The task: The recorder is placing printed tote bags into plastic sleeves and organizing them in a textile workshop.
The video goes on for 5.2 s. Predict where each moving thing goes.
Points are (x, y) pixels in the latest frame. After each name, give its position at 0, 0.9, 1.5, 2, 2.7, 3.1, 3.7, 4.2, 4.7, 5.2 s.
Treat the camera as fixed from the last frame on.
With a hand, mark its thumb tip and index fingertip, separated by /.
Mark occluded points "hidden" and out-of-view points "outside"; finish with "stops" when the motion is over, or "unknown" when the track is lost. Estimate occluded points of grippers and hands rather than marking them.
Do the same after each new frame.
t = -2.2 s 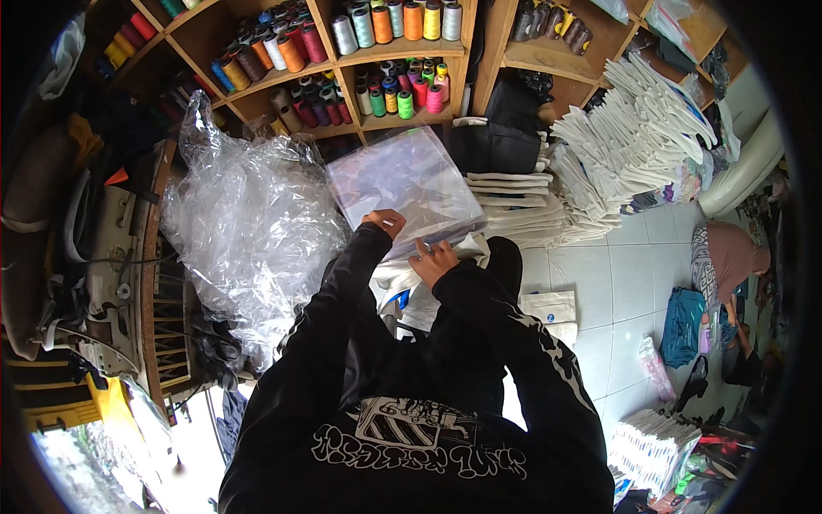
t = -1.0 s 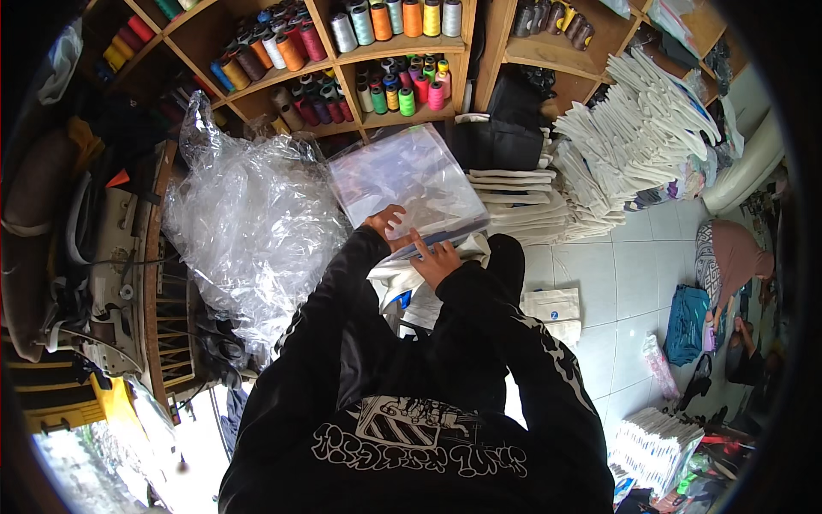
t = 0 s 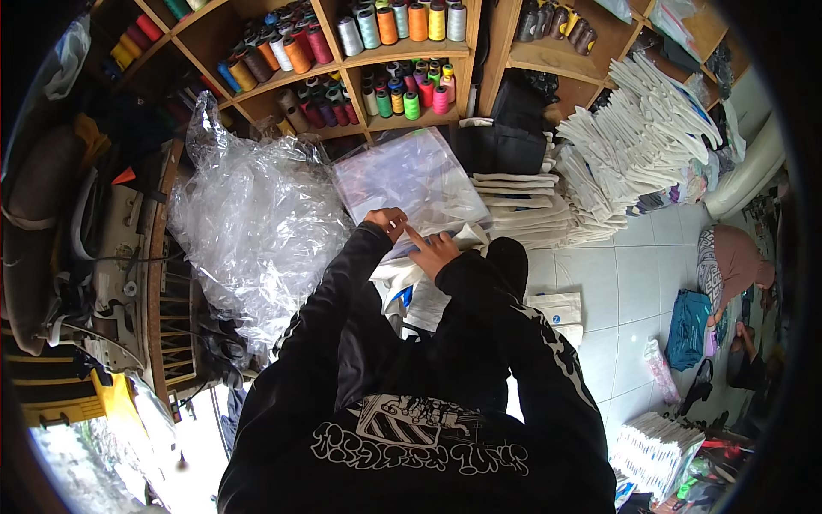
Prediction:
cream tote bag with blue Zurich print: (415, 285) (415, 285) (476, 281) (460, 256) (466, 251) (471, 245) (456, 241) (451, 230) (440, 225) (424, 222)
left hand: (404, 224)/(404, 220) (389, 224)/(402, 215) (400, 231)/(415, 211) (401, 234)/(413, 207) (398, 225)/(412, 201) (394, 229)/(409, 199) (391, 227)/(406, 194) (388, 222)/(408, 195) (392, 219)/(391, 187) (394, 209)/(396, 203)
right hand: (423, 258)/(419, 256) (439, 274)/(433, 269) (532, 293)/(512, 263) (507, 263)/(488, 234) (501, 247)/(482, 225) (508, 246)/(492, 222) (486, 247)/(482, 220) (472, 244)/(475, 217) (456, 242)/(460, 213) (441, 248)/(439, 223)

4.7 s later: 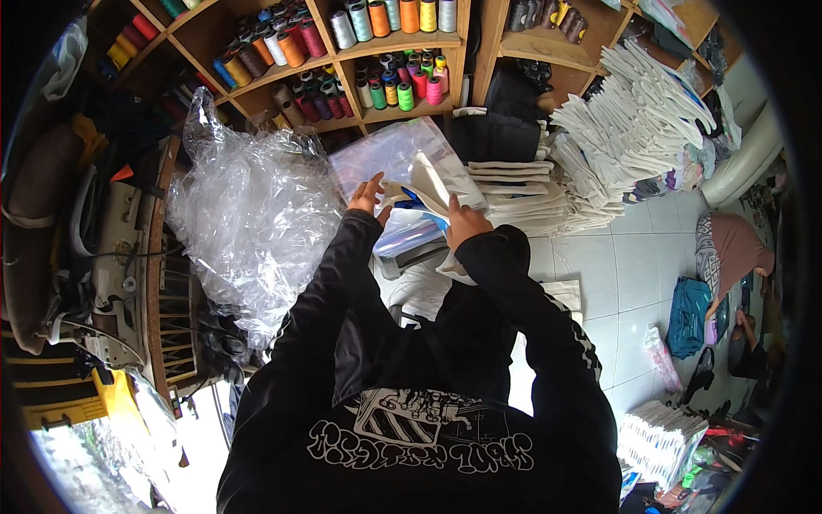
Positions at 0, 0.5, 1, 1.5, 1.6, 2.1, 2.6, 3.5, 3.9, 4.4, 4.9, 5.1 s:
cream tote bag with blue Zurich print: (434, 211) (419, 208) (407, 215) (410, 217) (409, 217) (408, 219) (404, 231) (424, 215) (426, 224) (415, 229) (365, 309) (363, 326)
clear plastic sleeve: (405, 180) (404, 181) (400, 182) (396, 187) (396, 188) (395, 188) (390, 193) (413, 175) (418, 188) (408, 194) (352, 281) (353, 304)
left hand: (387, 207)/(385, 175) (389, 197)/(390, 191) (393, 214)/(398, 205) (372, 219)/(354, 211) (367, 217)/(349, 217) (375, 221)/(358, 223) (354, 227)/(337, 223) (386, 202)/(370, 196) (387, 214)/(364, 213) (372, 221)/(355, 226) (315, 311)/(314, 298) (317, 336)/(316, 329)
right hand: (451, 228)/(454, 199) (437, 234)/(433, 210) (422, 220)/(434, 196) (449, 207)/(448, 186) (452, 205)/(456, 183) (457, 207)/(455, 190) (462, 225)/(459, 206) (474, 221)/(474, 204) (467, 227)/(465, 212) (460, 231)/(454, 214) (417, 307)/(416, 287) (413, 318)/(416, 303)

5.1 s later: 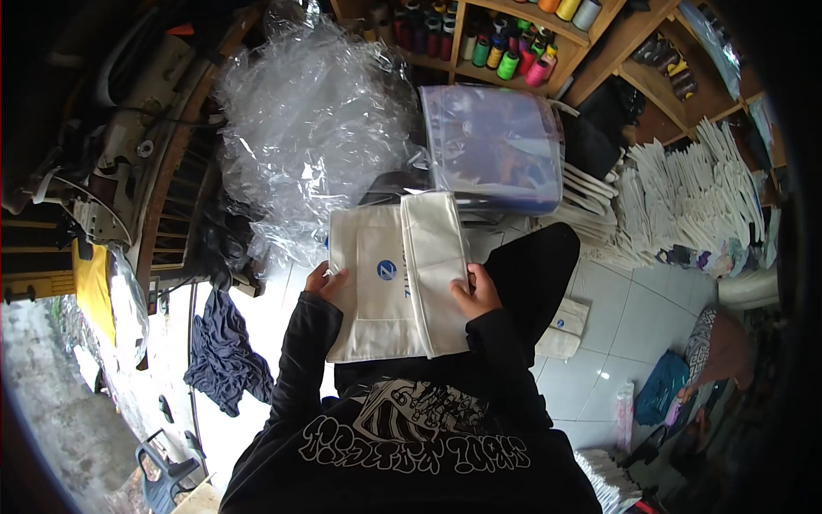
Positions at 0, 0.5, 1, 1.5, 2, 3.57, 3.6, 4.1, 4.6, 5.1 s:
cream tote bag with blue Zurich print: (397, 275) (399, 281) (399, 283) (404, 286) (407, 286) (414, 319) (414, 319) (415, 308) (423, 297) (427, 296)
clear plastic sleeve: (396, 248) (396, 253) (397, 258) (403, 266) (407, 271) (414, 311) (415, 311) (415, 301) (423, 291) (427, 290)
left hand: (344, 269)/(343, 261) (345, 281)/(344, 272) (340, 301)/(343, 293) (345, 320)/(348, 318) (350, 337)/(348, 331) (337, 373)/(347, 374) (336, 374)/(346, 376) (326, 363)/(339, 355) (349, 366)/(339, 336) (344, 355)/(335, 348)
right hand: (453, 285)/(459, 271) (461, 236)/(456, 232) (462, 287)/(460, 276) (468, 313)/(467, 300) (471, 332)/(471, 318) (482, 374)/(479, 365) (482, 375)/(479, 367) (488, 371)/(482, 359) (485, 378)/(501, 340) (491, 376)/(499, 354)

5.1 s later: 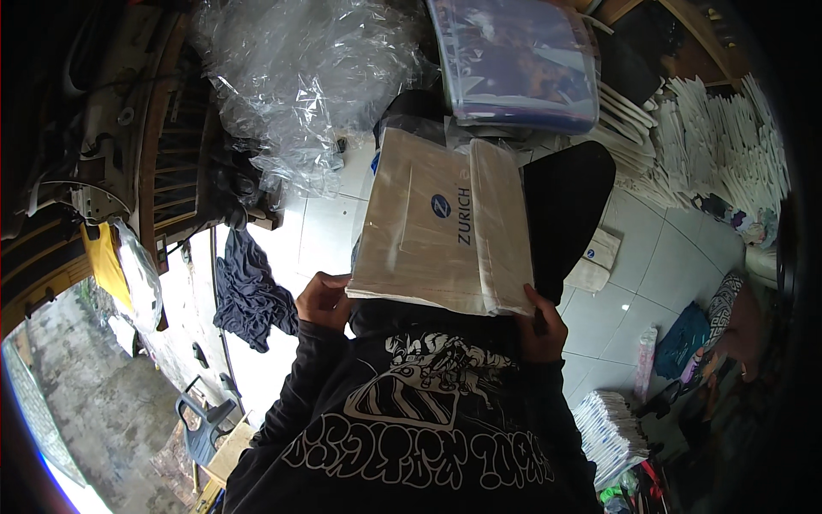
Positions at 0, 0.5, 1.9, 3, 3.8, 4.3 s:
cream tote bag with blue Zurich print: (446, 220) (448, 219) (431, 216) (427, 217) stops
clear plastic sleeve: (446, 213) (448, 213) (431, 210) (426, 210) stops
left hand: (354, 290)/(344, 283) (358, 281)/(344, 265) (340, 306)/(333, 252) (380, 243)/(367, 224) stops
right hand: (517, 315)/(527, 289) (519, 314)/(525, 295) (476, 292)/(500, 260) (491, 279)/(509, 251) (461, 221)/(505, 169) (464, 221)/(509, 176)

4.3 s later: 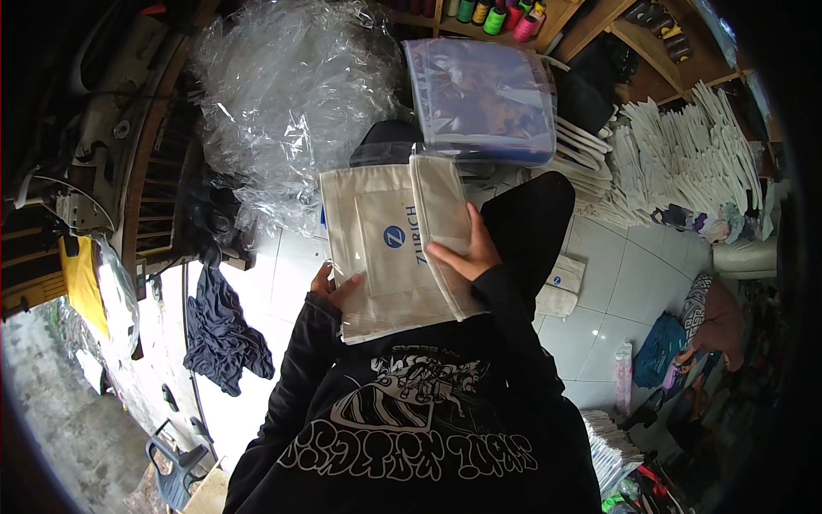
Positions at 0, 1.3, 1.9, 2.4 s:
cream tote bag with blue Zurich print: (399, 245) (417, 244) (436, 234) (462, 205)
clear plastic sleeve: (398, 238) (417, 234) (437, 217) (464, 190)
left hand: (359, 277)/(345, 260) (304, 280)/(299, 264) (272, 260)/(258, 213) (304, 259)/(257, 158)
right hand: (437, 248)/(476, 206) (516, 291)/(525, 264) (573, 297)/(583, 235) (633, 288)/(647, 202)

